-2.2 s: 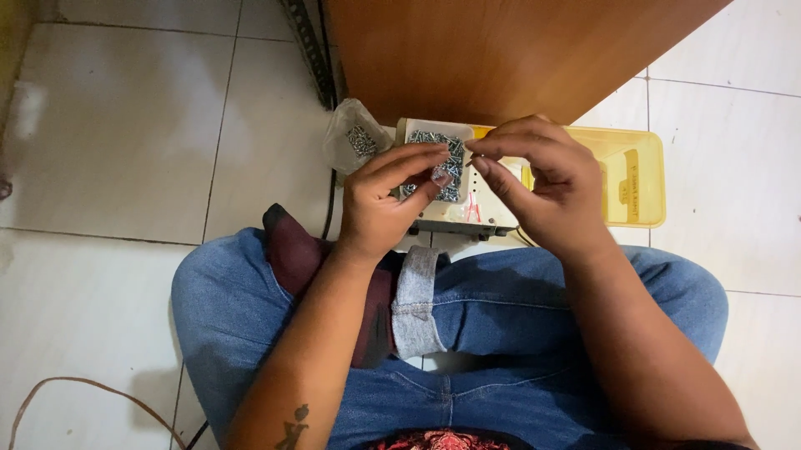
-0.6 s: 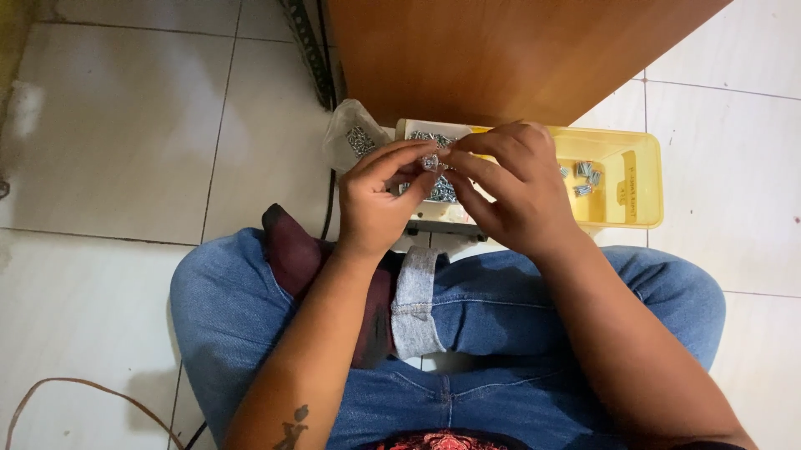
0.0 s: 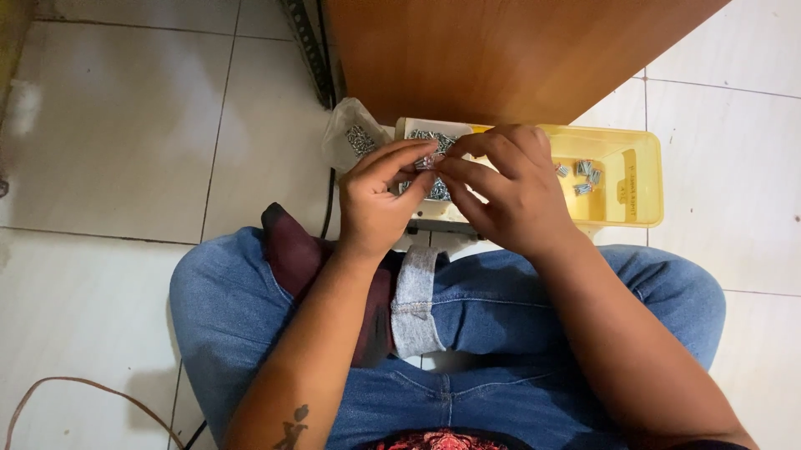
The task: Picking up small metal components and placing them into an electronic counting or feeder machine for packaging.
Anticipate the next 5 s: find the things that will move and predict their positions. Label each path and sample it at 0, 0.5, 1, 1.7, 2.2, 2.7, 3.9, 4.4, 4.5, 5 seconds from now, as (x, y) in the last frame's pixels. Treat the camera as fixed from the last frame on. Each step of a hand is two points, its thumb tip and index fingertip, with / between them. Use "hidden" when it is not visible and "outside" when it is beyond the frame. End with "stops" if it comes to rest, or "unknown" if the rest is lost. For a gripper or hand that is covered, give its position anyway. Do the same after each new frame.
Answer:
small clear plastic bag of screws: (425, 162) (423, 171) (441, 159) (412, 153) (415, 166) (417, 182) (421, 202) (421, 206) (424, 208) (430, 208)
left hand: (431, 168)/(432, 143) (434, 171)/(439, 151) (436, 171)/(432, 148) (399, 161)/(407, 138) (406, 170)/(416, 145) (414, 190)/(414, 167) (417, 206)/(421, 186) (416, 206)/(427, 185) (417, 208)/(431, 185) (419, 205)/(439, 189)
right hand: (448, 167)/(439, 164) (435, 178)/(439, 168) (448, 163)/(454, 158) (453, 168)/(455, 162) (456, 168)/(459, 159) (459, 163)/(459, 157) (477, 181)/(489, 161) (470, 184)/(481, 167) stops

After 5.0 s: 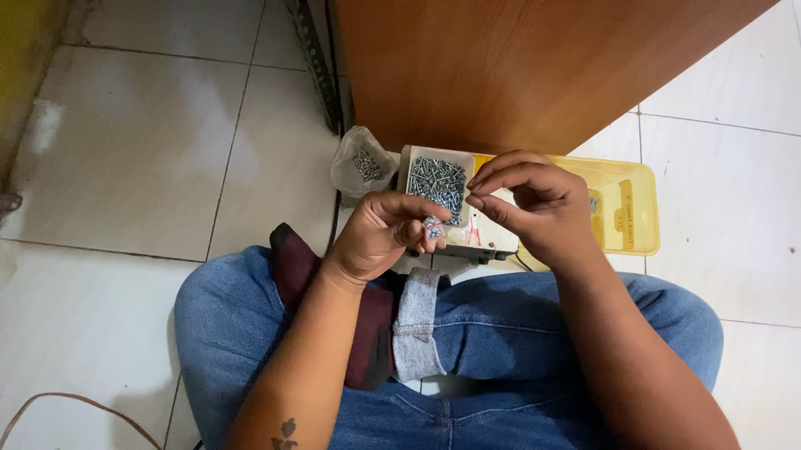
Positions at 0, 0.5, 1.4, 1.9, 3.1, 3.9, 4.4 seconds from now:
small clear plastic bag of screws: (432, 229) (428, 225) (435, 202) (441, 202) (435, 197) (447, 201) (440, 196)
small silver screw: (468, 193) (468, 192) (466, 194) (451, 198) hidden hidden hidden
left hand: (422, 226)/(440, 211) (419, 225)/(437, 207) (430, 212)/(427, 192) (438, 209)/(435, 189) (442, 210)/(438, 187) (435, 200)/(445, 188) (442, 204)/(440, 180)
right hand: (470, 205)/(480, 192) (471, 204)/(480, 191) (468, 207)/(484, 191) (462, 200)/(463, 197) (446, 199)/(448, 191) (457, 199)/(460, 199) (454, 197)/(460, 192)

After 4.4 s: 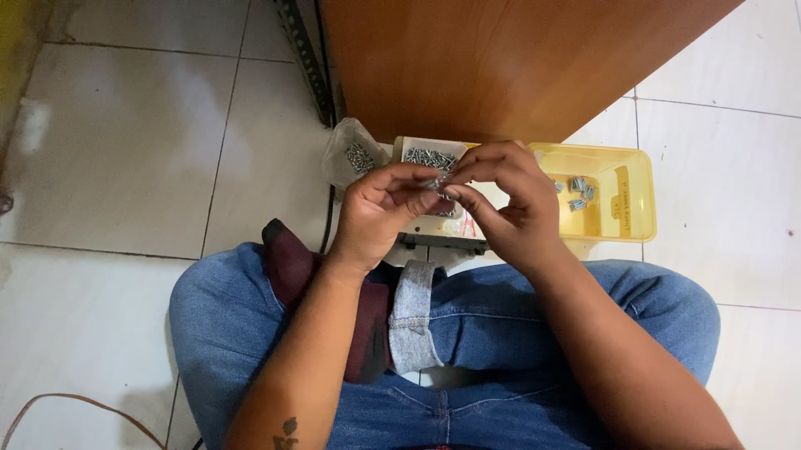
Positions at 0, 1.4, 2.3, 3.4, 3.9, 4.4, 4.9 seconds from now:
small clear plastic bag of screws: (434, 185) (422, 171) (434, 177) (423, 169) (427, 180) (433, 182) (423, 180)
left hand: (437, 194)/(434, 169) (415, 178)/(424, 154) (434, 187)/(434, 165) (427, 179)/(425, 160) (436, 190)/(430, 164) (439, 186)/(437, 167) (422, 181)/(429, 164)
right hand: (448, 186)/(454, 181) (459, 178)/(460, 170) (458, 173)/(476, 158) (435, 180)/(443, 161) (438, 184)/(434, 171) (447, 187)/(442, 194) (429, 194)/(438, 181)

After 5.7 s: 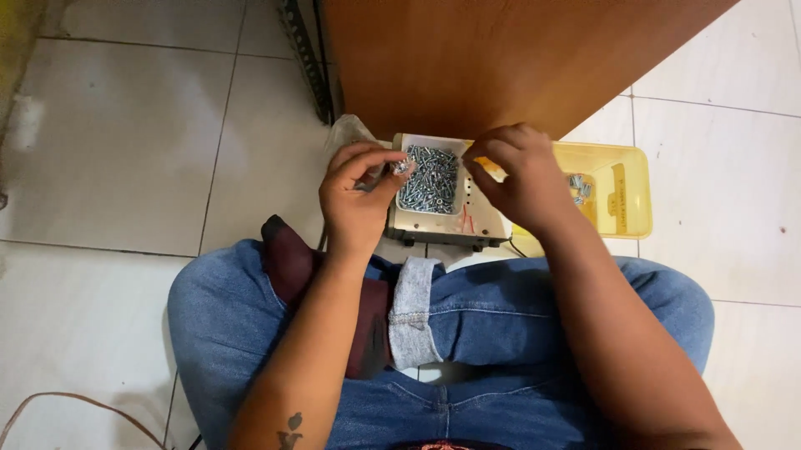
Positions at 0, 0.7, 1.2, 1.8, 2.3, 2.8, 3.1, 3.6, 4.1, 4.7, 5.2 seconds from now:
small clear plastic bag of screws: (402, 167) (415, 181) (419, 177) (424, 181) (425, 185) (427, 174) (430, 178) (438, 184) (440, 185) (442, 187) (438, 181)
left hand: (410, 166)/(405, 155) (421, 181)/(416, 169) (418, 180)/(422, 163) (421, 182)/(424, 167) (425, 182)/(425, 169) (431, 177)/(428, 157) (438, 186)/(436, 175) (445, 194)/(444, 187) (444, 195)/(448, 182) (441, 195)/(448, 185) (438, 190)/(444, 178)
right hand: (469, 162)/(469, 158) (442, 171)/(443, 161) (452, 167)/(450, 159) (454, 162)/(453, 158) (457, 158)/(449, 152) (460, 171)/(466, 157) (465, 161)/(471, 146) (450, 170)/(453, 156) (460, 167)/(454, 172) (464, 172)/(459, 175) (452, 169)/(457, 157)

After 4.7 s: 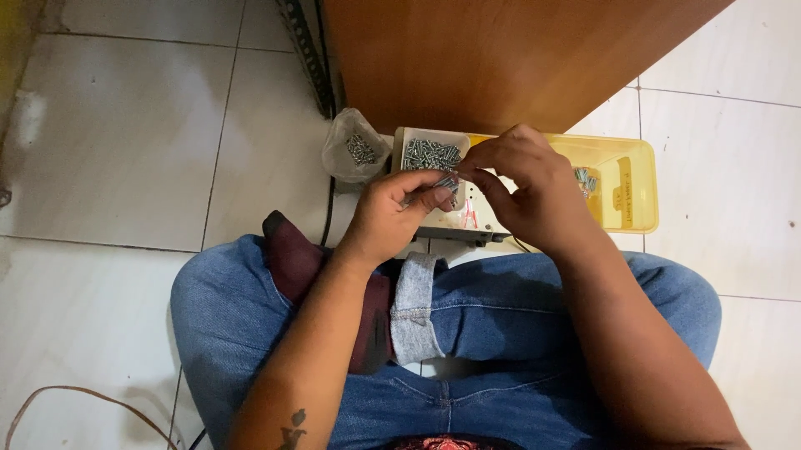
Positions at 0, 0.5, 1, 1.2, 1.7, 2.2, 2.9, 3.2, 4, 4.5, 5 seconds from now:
left hand: (446, 191)/(453, 181) (443, 186)/(449, 174) (445, 189)/(451, 177) (445, 191)/(450, 177) (445, 192)/(448, 176) (437, 186)/(445, 172) (437, 181)/(444, 162) (446, 184)/(448, 165) (444, 188)/(443, 164) (454, 199)/(455, 176) (435, 188)/(445, 177)
right hand: (470, 169)/(465, 172) (458, 165)/(463, 153) (479, 164)/(470, 169) (476, 166)/(468, 164) (470, 167)/(460, 168) (467, 168)/(470, 174) (465, 172)/(467, 166) (461, 179)/(463, 171) (468, 164)/(460, 165) (485, 172)/(474, 186) (458, 184)/(457, 181)

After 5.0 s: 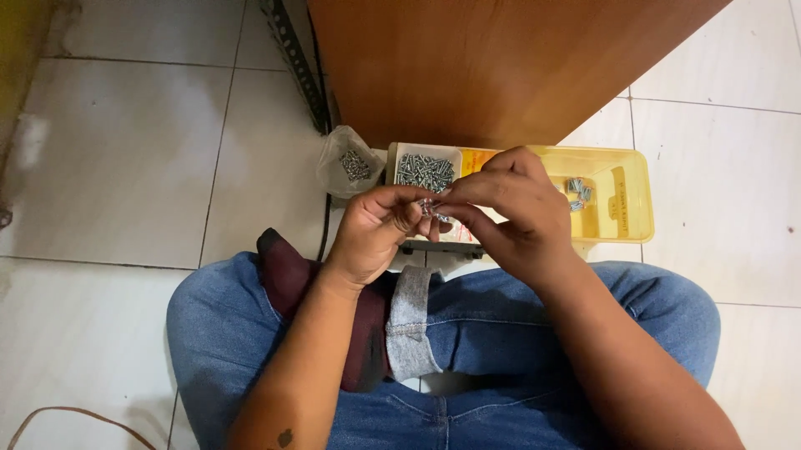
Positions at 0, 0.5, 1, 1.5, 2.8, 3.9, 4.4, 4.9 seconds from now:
left hand: (423, 204)/(434, 193) (428, 220)/(433, 194) (409, 206)/(438, 198) (414, 206)/(439, 199) (414, 211)/(428, 192) (424, 202)/(446, 211) (423, 200)/(433, 193) (429, 205)/(438, 202)
right hand: (443, 202)/(441, 200) (454, 201)/(451, 198) (459, 198)/(460, 200) (455, 204)/(451, 209) (430, 220)/(427, 187) (430, 223)/(439, 191) (432, 226)/(437, 183) (426, 219)/(440, 194)

